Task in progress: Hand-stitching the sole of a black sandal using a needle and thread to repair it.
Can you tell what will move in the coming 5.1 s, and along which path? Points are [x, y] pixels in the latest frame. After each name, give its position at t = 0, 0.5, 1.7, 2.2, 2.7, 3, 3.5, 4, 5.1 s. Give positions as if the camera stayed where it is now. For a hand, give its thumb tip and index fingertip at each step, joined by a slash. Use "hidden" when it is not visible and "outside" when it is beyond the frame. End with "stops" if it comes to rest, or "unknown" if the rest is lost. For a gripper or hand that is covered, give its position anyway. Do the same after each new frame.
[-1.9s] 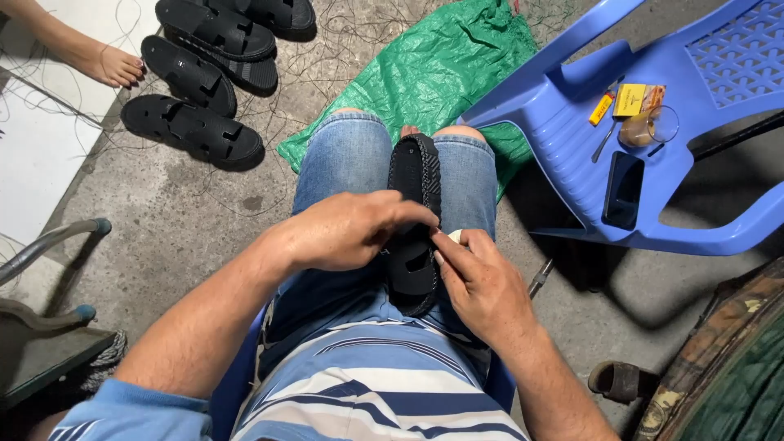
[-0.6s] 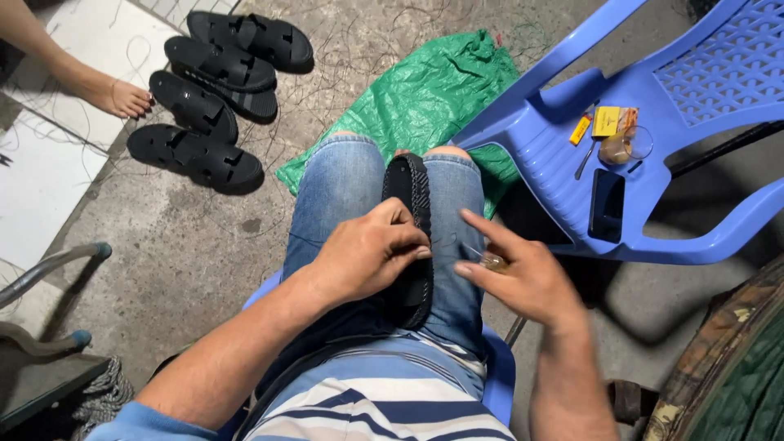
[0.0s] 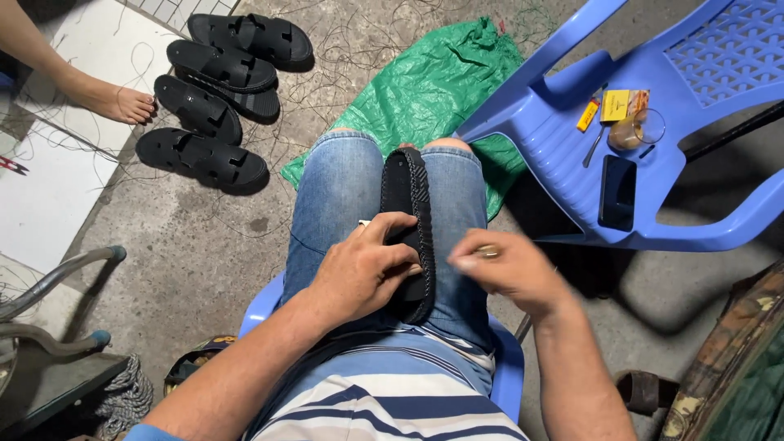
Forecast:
black sandal: [409, 235] [406, 234] [404, 231] [405, 236] [405, 229] [404, 230] [400, 224] [397, 223] [405, 229]
brass-handled stitching awl: [485, 252] [630, 252] [471, 258] [460, 240] [438, 228] [438, 228] [435, 239] [429, 236] [438, 237]
black sewing thread: [441, 261] [474, 246] [436, 249] hidden hidden hidden hidden hidden hidden
left hand: [414, 268]/[416, 262] [396, 257]/[410, 243] [368, 218]/[379, 210] [382, 245]/[385, 216] [396, 251]/[391, 240] [395, 249]/[390, 239] [425, 265]/[426, 256] [410, 269]/[417, 256] [385, 244]/[427, 221]
right hand: [468, 258]/[461, 249] [624, 226]/[623, 213] [445, 258]/[438, 252] [479, 257]/[452, 239] [454, 242]/[429, 232] [453, 242]/[427, 234] [454, 259]/[431, 241] [441, 255]/[427, 241] [447, 263]/[429, 238]

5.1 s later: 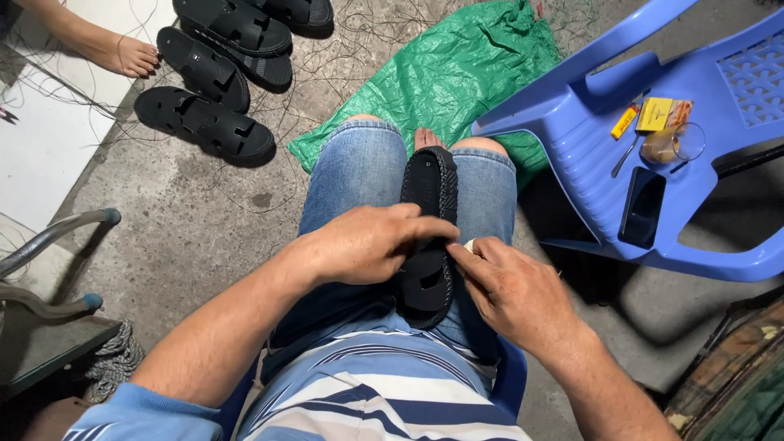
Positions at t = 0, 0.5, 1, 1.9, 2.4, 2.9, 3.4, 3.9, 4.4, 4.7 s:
brass-handled stitching awl: [461, 249] [509, 247] [482, 249] [488, 264] [501, 250] [504, 258] [467, 254] [463, 243] [456, 241] [457, 246]
black sewing thread: hidden [472, 247] [452, 256] [449, 255] [456, 246] [458, 251] [441, 248] [424, 246] [407, 244] [440, 245]
left hand: [405, 252]/[453, 232] [455, 269]/[465, 239] [431, 274]/[437, 268] [382, 251]/[385, 253] [404, 241]/[419, 215] [382, 240]/[415, 216] [419, 264]/[428, 226] [428, 258]/[421, 251] [378, 253]/[380, 246] [422, 243]/[435, 237]
right hand: [468, 277]/[451, 249] [528, 282]/[493, 241] [466, 257]/[468, 254] [470, 264]/[470, 253] [471, 248]/[467, 242] [476, 251]/[471, 243] [483, 274]/[456, 252] [477, 264]/[454, 250] [456, 264]/[448, 248] [453, 263]/[446, 247]

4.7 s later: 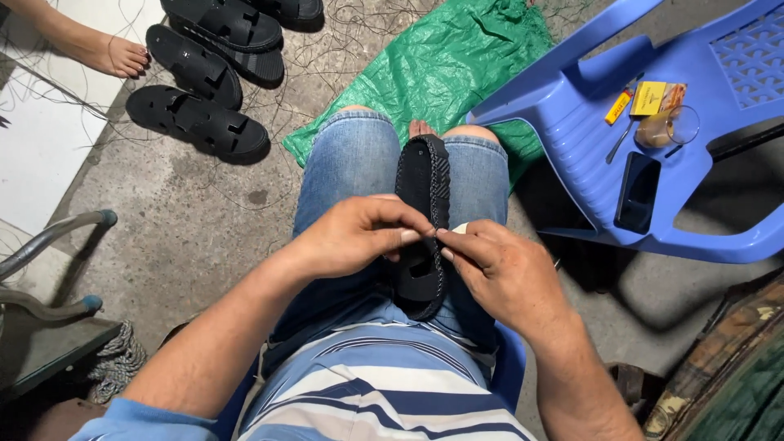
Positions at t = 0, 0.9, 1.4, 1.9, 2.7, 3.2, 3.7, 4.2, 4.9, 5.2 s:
brass-handled stitching awl: [451, 235] [514, 255] [468, 246] [476, 246] [491, 246] [502, 279] [463, 233] [455, 233] stops
black sewing thread: [434, 234] [469, 240] [448, 244] [527, 246] [451, 232] [392, 233] hidden hidden hidden hidden
left hand: [415, 233]/[428, 227] [450, 249]/[447, 243] [429, 257]/[433, 251] [408, 270]/[417, 262] [405, 233]/[421, 211] [364, 210]/[369, 222] [423, 258]/[424, 220] [436, 262]/[437, 248] [402, 256]/[407, 243] [382, 235]/[390, 239]
right hand: [447, 252]/[440, 236] [486, 266]/[486, 202] [460, 251]/[456, 239] outside/[783, 266] [459, 235]/[454, 228] [476, 287]/[467, 272] [476, 246]/[456, 230] [472, 255]/[448, 237] [455, 251]/[442, 232] [454, 250]/[440, 231]

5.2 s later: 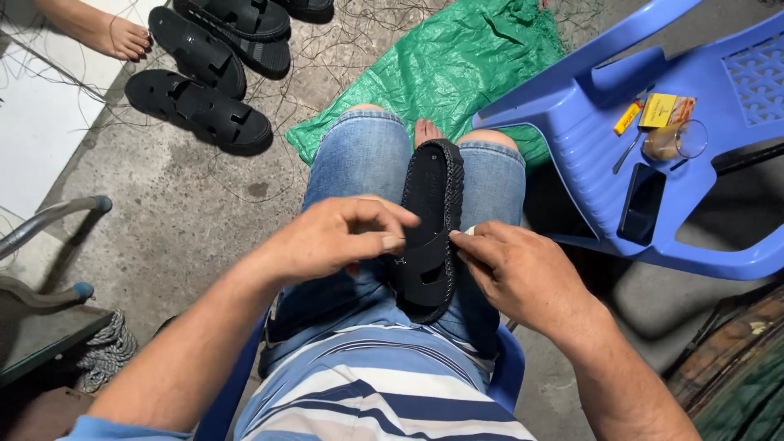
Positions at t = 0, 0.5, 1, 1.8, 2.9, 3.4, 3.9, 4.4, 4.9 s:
black sandal: [429, 230] [436, 230] [436, 233] [439, 235] [437, 239] [439, 243] [451, 248] [436, 236] [435, 239]
brass-handled stitching awl: [463, 238] [468, 238] [523, 237] [478, 257] [498, 263] [777, 277] [502, 249] [503, 257] [531, 230]
black sewing thread: hidden hidden [483, 229] [462, 255] [460, 267] [526, 252] [468, 233] [463, 237] [484, 241]
left hand: [395, 243]/[403, 246] [432, 241]/[444, 218] [413, 233]/[462, 222] [446, 267]/[452, 261] [444, 268]/[449, 263] [427, 257]/[443, 244] [392, 235]/[405, 250] [411, 235]/[438, 221] [282, 170]/[271, 164]
right hand: [465, 259]/[451, 239] [465, 255]/[456, 238] [541, 272]/[506, 232] [471, 254]/[475, 250] [477, 264]/[479, 260] [738, 264]/[754, 248] [475, 238]/[472, 233] [470, 238]/[464, 231] [531, 249]/[512, 222]

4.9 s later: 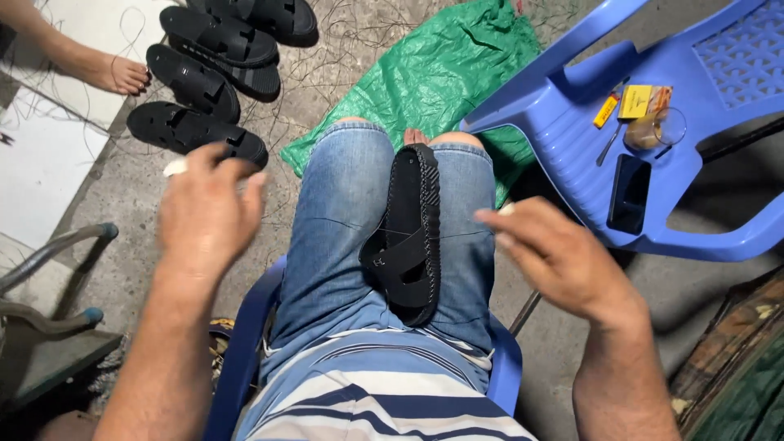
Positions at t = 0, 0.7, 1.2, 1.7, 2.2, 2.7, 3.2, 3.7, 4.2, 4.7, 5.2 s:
brass-handled stitching awl: [497, 220] [442, 231] [436, 233] [438, 232] [499, 235] [478, 247] [580, 211] [490, 234] [477, 243] [484, 263] [460, 240]
black sewing thread: [456, 234] [421, 238] [398, 240] [412, 231] [460, 237] [442, 242] [476, 225] [452, 233] [439, 238] [397, 232] hidden
left hand: [263, 180]/[253, 176] [412, 252]/[408, 242] [363, 250]/[369, 241] [405, 232]/[408, 215] [425, 243]/[442, 220] [429, 240]/[433, 234] [415, 258]/[422, 251] [379, 238]/[388, 229] [405, 242]/[412, 212] [369, 213]/[394, 207] [406, 251]/[408, 219]
right hand: [500, 239]/[479, 213] [460, 251]/[436, 238] [443, 254]/[433, 237] [442, 251]/[433, 231] [516, 268]/[479, 228] [449, 245]/[449, 260] [583, 241]/[583, 235] [471, 250]/[465, 217] [445, 241]/[442, 231] [454, 259]/[448, 249] [472, 263]/[446, 243]

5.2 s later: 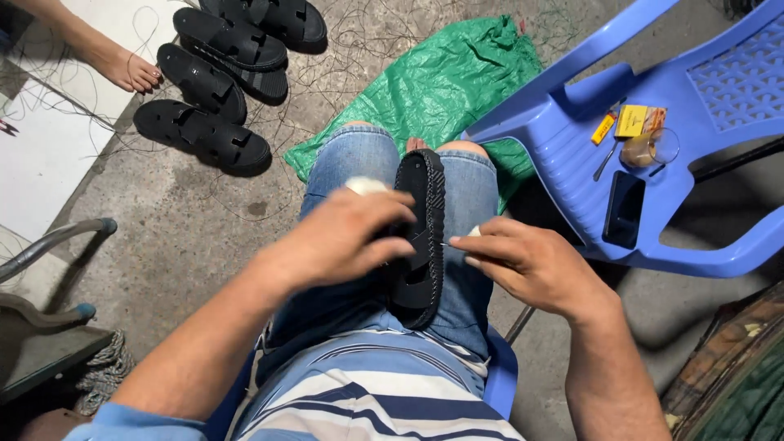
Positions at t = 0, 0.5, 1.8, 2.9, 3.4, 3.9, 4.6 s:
brass-handled stitching awl: [463, 243] [452, 228] [451, 227] [514, 248] [466, 249] [475, 240] [489, 228]
black sewing thread: hidden hidden hidden [464, 232] [445, 243] [511, 249] [445, 227]
left hand: [411, 251]/[413, 220] [414, 250]/[414, 241] [424, 241]/[436, 232] [444, 240]/[448, 234] [427, 257]/[435, 251] [410, 261]/[420, 250] [379, 206]/[390, 220]
right hand: [474, 264]/[450, 244] [469, 249]/[441, 233] [451, 241]/[441, 228] [489, 265]/[475, 218] [456, 253]/[456, 244] outside [454, 223]/[453, 219]

